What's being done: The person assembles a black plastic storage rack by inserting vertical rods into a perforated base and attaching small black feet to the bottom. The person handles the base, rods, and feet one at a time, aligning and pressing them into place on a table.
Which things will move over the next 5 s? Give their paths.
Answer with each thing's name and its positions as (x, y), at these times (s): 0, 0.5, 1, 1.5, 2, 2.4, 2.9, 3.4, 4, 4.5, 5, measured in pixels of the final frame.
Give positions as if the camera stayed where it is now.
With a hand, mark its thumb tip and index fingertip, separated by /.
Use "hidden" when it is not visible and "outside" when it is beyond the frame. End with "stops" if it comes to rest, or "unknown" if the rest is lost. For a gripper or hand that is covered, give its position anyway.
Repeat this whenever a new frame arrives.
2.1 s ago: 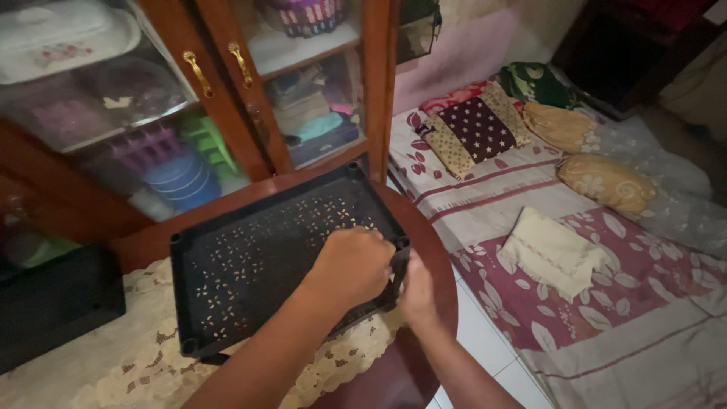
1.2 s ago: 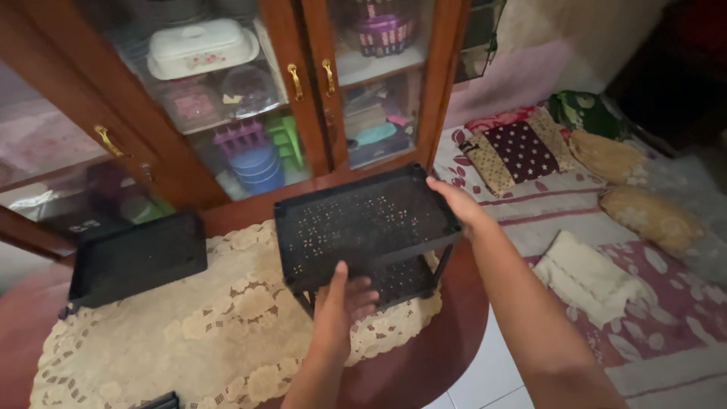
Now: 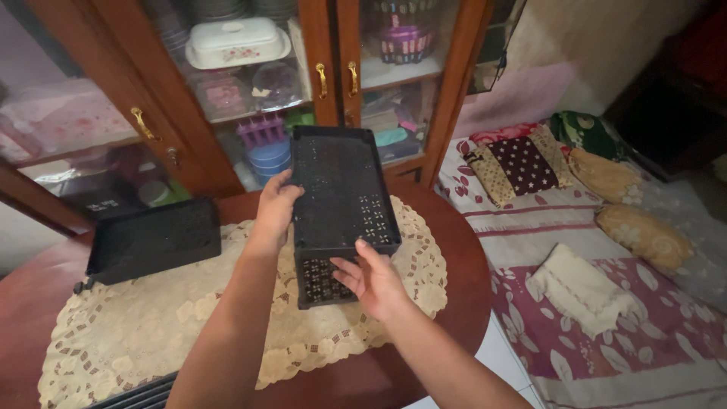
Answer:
black perforated plastic tray: (341, 191) (341, 194) (339, 195) (337, 196) (331, 187) (327, 175) (315, 170) (312, 171) (310, 168) (313, 171) (323, 192)
black perforated rack base with wheels: (325, 282) (327, 284) (333, 299) (346, 286) (336, 280) (334, 273) (331, 265) (328, 267) (330, 264) (328, 267) (313, 286)
left hand: (300, 189)/(291, 169) (304, 211)/(291, 190) (354, 266)/(347, 251) (351, 265)/(347, 253) (340, 252)/(336, 239) (337, 235)/(330, 223) (324, 228)/(316, 212) (321, 228)/(314, 213) (324, 227)/(314, 210) (325, 229)/(315, 215) (313, 256)/(306, 241)
right hand: (360, 241)/(349, 240) (352, 245)/(347, 243) (362, 268)/(356, 267) (377, 263)/(378, 255) (366, 251)/(370, 248) (363, 233)/(367, 228) (349, 220)/(358, 217) (345, 222)/(355, 217) (352, 217)/(355, 216) (347, 230)/(353, 225) (342, 283)/(340, 266)

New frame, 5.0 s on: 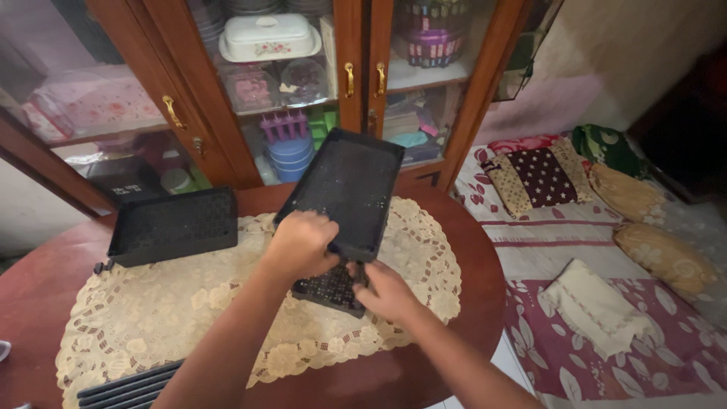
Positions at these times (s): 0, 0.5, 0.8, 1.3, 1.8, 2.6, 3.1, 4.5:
black perforated plastic tray: (344, 193) (341, 198) (343, 207) (344, 206) (342, 202) (339, 207) (341, 203) (341, 162)
black perforated rack base with wheels: (329, 287) (338, 288) (343, 292) (321, 280) (352, 262) (337, 263) (350, 262) (362, 253)
left hand: (330, 257)/(325, 242) (328, 269)/(323, 251) (329, 275)/(310, 266) (337, 264)/(339, 268) (302, 247)/(313, 251) (261, 222)/(277, 230) (365, 250)/(355, 216) (363, 191)/(356, 177)
right hand: (357, 286)/(355, 269) (407, 186)/(405, 192) (405, 154)/(400, 165) (405, 154)/(393, 167) (422, 176)/(413, 186) (417, 228)/(415, 237) (406, 244)/(408, 242) (407, 187)/(409, 181)

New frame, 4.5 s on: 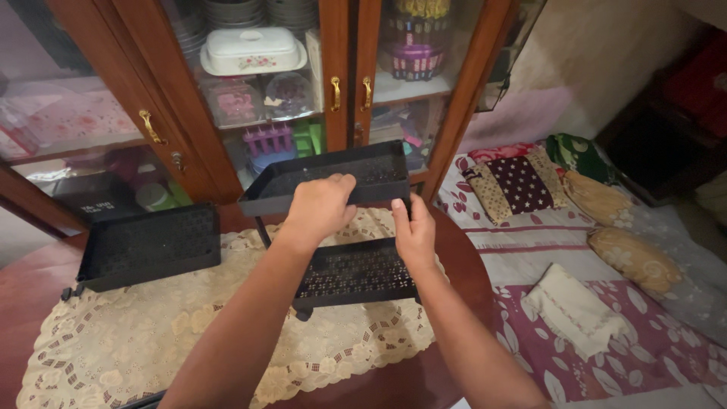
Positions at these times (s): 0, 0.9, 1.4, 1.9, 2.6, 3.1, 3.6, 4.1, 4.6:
black perforated plastic tray: (329, 178) (331, 177) (330, 178) (332, 177) (335, 184) (337, 189) (336, 191) (308, 197) (161, 212)
black perforated rack base with wheels: (357, 273) (357, 275) (356, 273) (355, 279) (360, 285) (354, 288) stops
black plastic rod: (409, 211) (408, 214) (412, 213) (408, 232) (429, 285) (433, 296) stops
left hand: (352, 207)/(345, 193) (351, 207)/(346, 191) (350, 209)/(345, 192) (354, 211)/(349, 194) (359, 224)/(357, 207) (359, 227)/(357, 212) (366, 232)/(353, 192) (195, 213)/(218, 226) (20, 250)/(42, 245)
right hand: (396, 201)/(398, 195) (394, 202)/(399, 201) (401, 203)/(404, 212) (418, 226)/(409, 241) (442, 255)/(429, 265) (460, 218)/(447, 222) (418, 193)/(413, 189) (402, 197)/(397, 188) (260, 205)/(267, 202)

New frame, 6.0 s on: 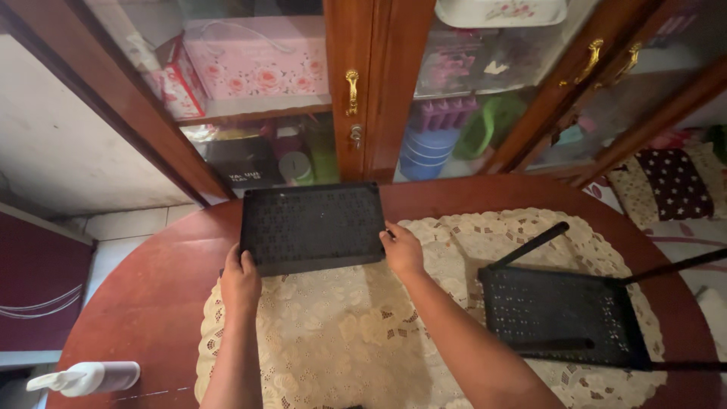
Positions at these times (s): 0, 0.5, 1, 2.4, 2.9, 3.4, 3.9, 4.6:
black plastic rod: (548, 344) (548, 344) (548, 344) (539, 372) (520, 361) (531, 345) (522, 354) (522, 352)
left hand: (245, 251)/(240, 242) (248, 255)/(241, 245) (252, 257)/(224, 246) (487, 351)/(466, 328) (493, 346)/(464, 326) (505, 347)/(476, 333) (495, 343)/(470, 325) (510, 346)/(475, 331)
right hand: (382, 232)/(386, 220) (382, 232)/(388, 220) (390, 241)/(405, 227) (540, 334)/(524, 339) (511, 318)/(527, 346) (523, 326)/(529, 335) (541, 305)/(531, 334) (515, 316)/(529, 335)

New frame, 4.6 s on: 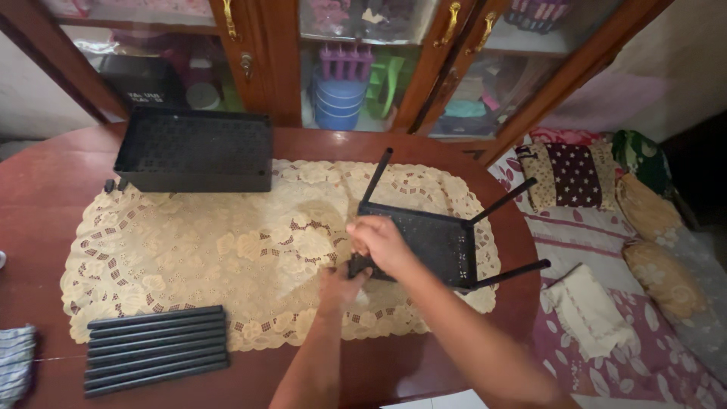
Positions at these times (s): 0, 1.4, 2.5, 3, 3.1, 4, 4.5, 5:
black plastic rod: (357, 259) (357, 259) (367, 247) (375, 234) (362, 233) (147, 299) (135, 304) (137, 305)
left hand: (372, 271)/(351, 261) (369, 269)/(352, 263) (370, 270)/(352, 262) (326, 259)/(331, 256) (295, 252)/(315, 254) (102, 298)/(102, 307) (100, 314)/(96, 315) (100, 316)/(95, 317)
right hand: (352, 226)/(362, 243) (344, 221)/(358, 241) (375, 242)/(372, 232) (402, 214)/(403, 207) (403, 213)/(402, 208) (230, 293)/(231, 282) (218, 301)/(217, 293) (219, 305)/(219, 297)

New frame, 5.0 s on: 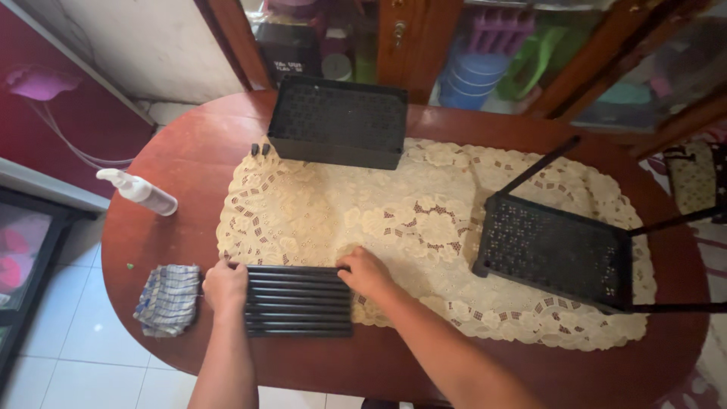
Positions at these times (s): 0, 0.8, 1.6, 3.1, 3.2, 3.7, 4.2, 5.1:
black perforated rack base with wheels: (556, 252) (556, 252) (564, 249) (499, 226) stops
black plastic rod: (293, 268) (374, 207) stops
black plastic rod: (679, 308) (679, 308) (668, 288) (586, 276) (586, 276) (585, 282) (565, 285) (579, 287)
left hand: (240, 264)/(235, 264) (330, 228)/(316, 215) (558, 303)/(552, 276) (537, 298)/(528, 280) stops
right hand: (340, 274)/(339, 266) (477, 291)/(474, 281) (706, 279)/(710, 284) (596, 275)/(607, 273) (596, 278)/(607, 273) (617, 275)/(604, 274) (616, 251)/(599, 283) (623, 280)/(609, 272)

